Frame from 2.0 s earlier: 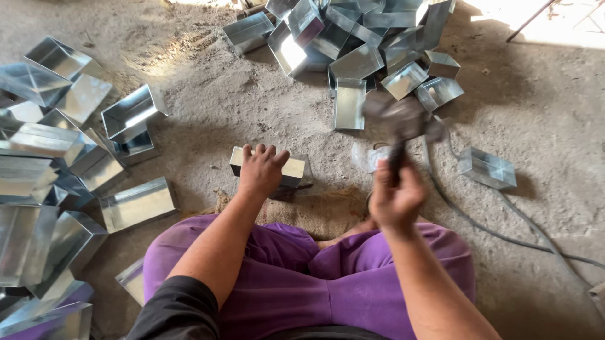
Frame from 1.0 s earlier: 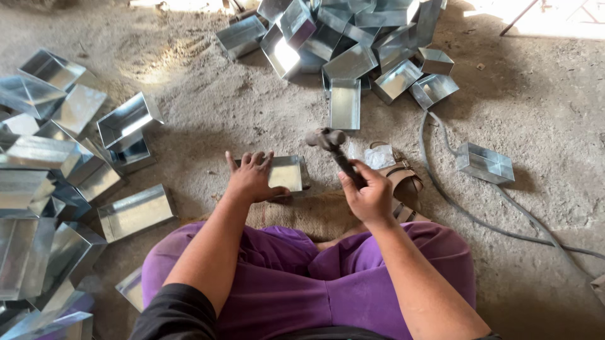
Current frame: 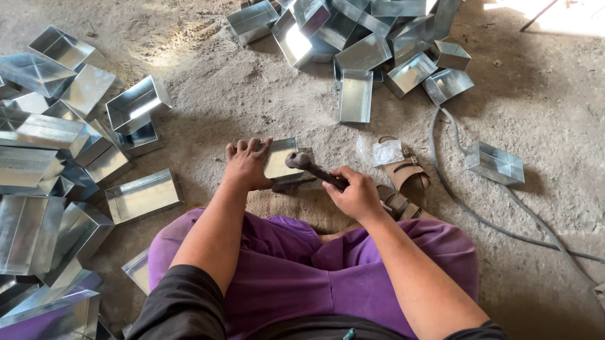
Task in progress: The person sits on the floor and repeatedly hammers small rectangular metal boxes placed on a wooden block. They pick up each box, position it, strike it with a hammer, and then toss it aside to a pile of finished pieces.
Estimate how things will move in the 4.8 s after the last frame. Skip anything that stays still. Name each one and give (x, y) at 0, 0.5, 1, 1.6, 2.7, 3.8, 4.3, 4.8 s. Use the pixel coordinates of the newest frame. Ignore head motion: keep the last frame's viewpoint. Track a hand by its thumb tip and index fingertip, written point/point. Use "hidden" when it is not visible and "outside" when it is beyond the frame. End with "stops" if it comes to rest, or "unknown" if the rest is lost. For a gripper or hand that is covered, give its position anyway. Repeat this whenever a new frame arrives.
ball-peen hammer: (315, 170) (371, 131) (332, 160) (493, 170) (331, 152) (342, 146) (337, 149) (336, 162)
rectangular sheet-metal box: (271, 160) (279, 146) (286, 145) (255, 177) (259, 161) (265, 160) (271, 160) (271, 160)
left hand: (273, 187)/(269, 137) (296, 174)/(262, 127) (297, 175)/(263, 127) (257, 169)/(237, 157) (287, 181)/(264, 135) (273, 169)/(247, 132) (275, 185)/(265, 136) (270, 186)/(256, 137)
right hand: (325, 184)/(332, 177) (368, 161)/(369, 154) (339, 177)/(341, 164) (378, 179)/(382, 163) (335, 169)/(338, 160) (343, 166)/(342, 161) (340, 166)/(346, 157) (339, 181)/(341, 184)

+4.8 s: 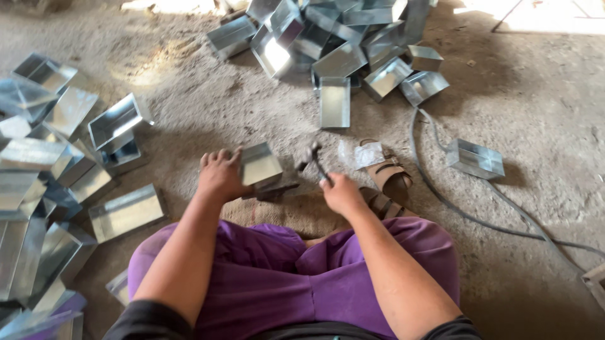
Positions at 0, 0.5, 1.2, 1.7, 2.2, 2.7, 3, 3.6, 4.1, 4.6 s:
ball-peen hammer: (320, 165) (323, 188) (332, 182) (339, 179) (348, 163) (391, 138) (297, 150) (309, 148) (355, 115) (271, 137)
rectangular sheet-metal box: (253, 167) (351, 130) hidden hidden (378, 67) stops
rectangular sheet-metal box: (120, 287) hidden hidden (153, 273) (133, 220) (234, 163) (239, 163) (244, 162) (269, 163) (271, 165)
left hand: (255, 193)/(239, 146) (361, 161)/(350, 110) (173, 235)/(153, 229) (165, 267)/(149, 277) (129, 220)/(129, 200) (238, 151)/(241, 148) (241, 157)/(245, 153) (245, 157)/(249, 153) (255, 160)/(249, 147) (257, 161)/(255, 155)
right hand: (323, 184)/(326, 187) (325, 209)/(327, 213) (330, 194)/(340, 169) (333, 189)/(343, 168) (345, 178)/(355, 173) (366, 160)/(381, 144) (306, 169)/(304, 150) (316, 171)/(319, 152) (347, 147)/(349, 144) (295, 164)/(292, 141)

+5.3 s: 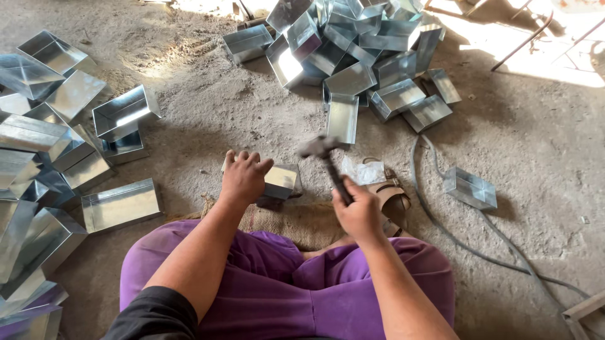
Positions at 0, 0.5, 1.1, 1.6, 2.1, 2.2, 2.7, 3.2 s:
ball-peen hammer: (330, 166) (341, 165) (335, 166) (311, 170) (332, 163) (334, 162) (339, 164) (387, 153)
rectangular sheet-metal box: (265, 178) (258, 176) (260, 179) (250, 181) (264, 168) (262, 169) (260, 179) (257, 170)
left hand: (259, 169)/(268, 165) (268, 180)/(251, 149) (269, 197)/(251, 143) (258, 175)/(231, 158) (278, 192)/(257, 144) (285, 173)/(257, 141) (245, 171)/(244, 147) (259, 162)/(263, 158)
right hand: (334, 191)/(339, 177) (343, 187)/(347, 178) (338, 189)/(338, 180) (327, 191)/(328, 184) (335, 191)/(340, 179) (334, 189)/(336, 180) (338, 190)/(338, 181) (360, 174)/(363, 171)

